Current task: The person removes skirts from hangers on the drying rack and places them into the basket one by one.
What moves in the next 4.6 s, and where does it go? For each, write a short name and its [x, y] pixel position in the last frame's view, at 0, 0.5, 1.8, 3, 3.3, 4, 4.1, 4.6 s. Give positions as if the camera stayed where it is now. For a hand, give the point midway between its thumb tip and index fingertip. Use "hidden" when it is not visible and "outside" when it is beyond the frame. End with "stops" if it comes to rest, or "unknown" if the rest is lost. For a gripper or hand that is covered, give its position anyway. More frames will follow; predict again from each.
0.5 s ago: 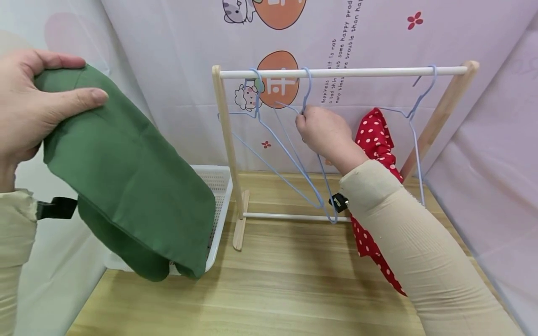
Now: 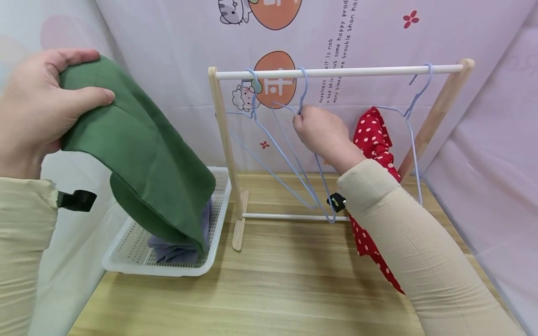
green skirt: [145, 157] [162, 145] [170, 180] [160, 214] [166, 216] [184, 221] [185, 221] [189, 223]
left hand: [113, 80] [128, 68] [131, 117] [129, 165] [150, 170] [187, 184] [190, 187] [202, 197]

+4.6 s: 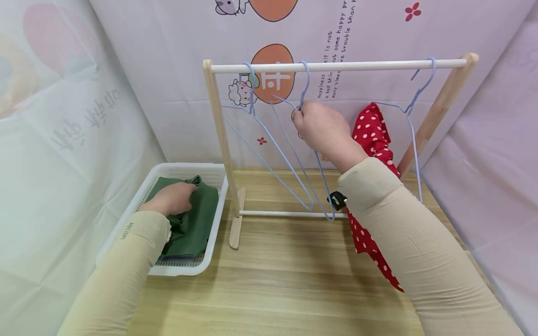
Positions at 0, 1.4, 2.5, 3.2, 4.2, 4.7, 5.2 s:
green skirt: [185, 221] [185, 224] [184, 200] stops
light blue wire hanger: [315, 157] [314, 157] [308, 158] [306, 159] [312, 161] [313, 161] [303, 158]
left hand: [198, 195] [206, 207] [205, 220] stops
right hand: [303, 119] [303, 118] [298, 120] [295, 120] [299, 119] [301, 117] [314, 110]

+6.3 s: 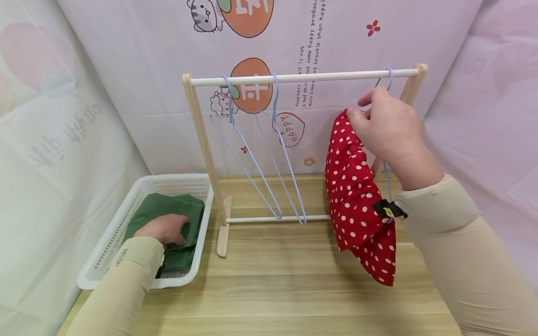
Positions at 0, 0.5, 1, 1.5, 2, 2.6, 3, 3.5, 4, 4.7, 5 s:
light blue wire hanger: [386, 170] [373, 117] stops
left hand: [191, 232] [191, 231] [192, 230] [194, 221] [197, 200] [202, 173] [207, 159] [207, 149] [212, 144] [213, 149] [212, 150]
right hand: [363, 104] [383, 116] [382, 131] [380, 141] [380, 142] [380, 142] [379, 140] stops

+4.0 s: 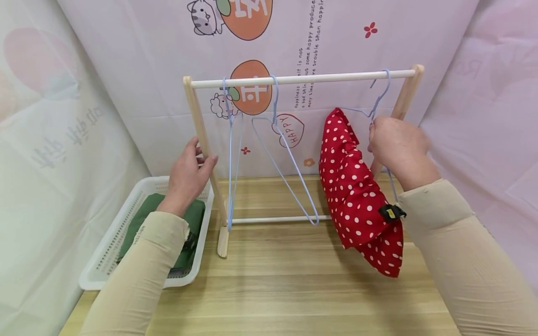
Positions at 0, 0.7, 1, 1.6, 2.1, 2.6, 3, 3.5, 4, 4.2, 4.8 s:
red polka-dot skirt: [353, 194] [352, 192] [350, 192] [341, 189] [335, 191] [325, 191] [318, 192] [310, 193] [305, 194] [302, 194] [296, 194]
light blue wire hanger: [370, 119] [370, 119] [368, 120] [359, 120] [351, 120] [339, 121] [331, 121] [321, 122] [313, 123] [310, 123] [303, 123]
right hand: [377, 140] [375, 138] [373, 139] [366, 148] [356, 143] [344, 138] [337, 139] [327, 141] [318, 141] [315, 142] [309, 147]

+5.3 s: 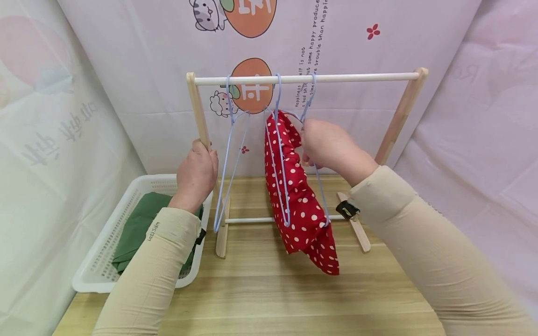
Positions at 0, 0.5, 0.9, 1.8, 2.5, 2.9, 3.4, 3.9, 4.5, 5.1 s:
red polka-dot skirt: [295, 195] [292, 194] [293, 195] [295, 195] [300, 195] [303, 194] [305, 195] [304, 198] stops
left hand: [213, 150] [214, 150] [215, 151] [216, 153] [213, 166] [220, 177] [237, 186] [253, 195] [272, 205] [283, 204]
right hand: [307, 147] [305, 146] [306, 148] [307, 147] [310, 146] [311, 138] [311, 130] [307, 125] stops

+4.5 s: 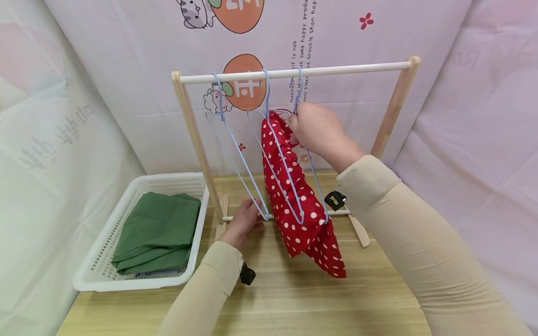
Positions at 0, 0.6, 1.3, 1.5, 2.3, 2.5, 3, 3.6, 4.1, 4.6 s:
red polka-dot skirt: [297, 196] [297, 198] [295, 200] [293, 200] [289, 201] [289, 201] [287, 203] [285, 204] [284, 206] [281, 208]
left hand: [268, 202] [279, 201] [268, 198] [265, 196] [262, 190] [263, 190] [259, 190] [253, 189] [249, 189] [243, 188]

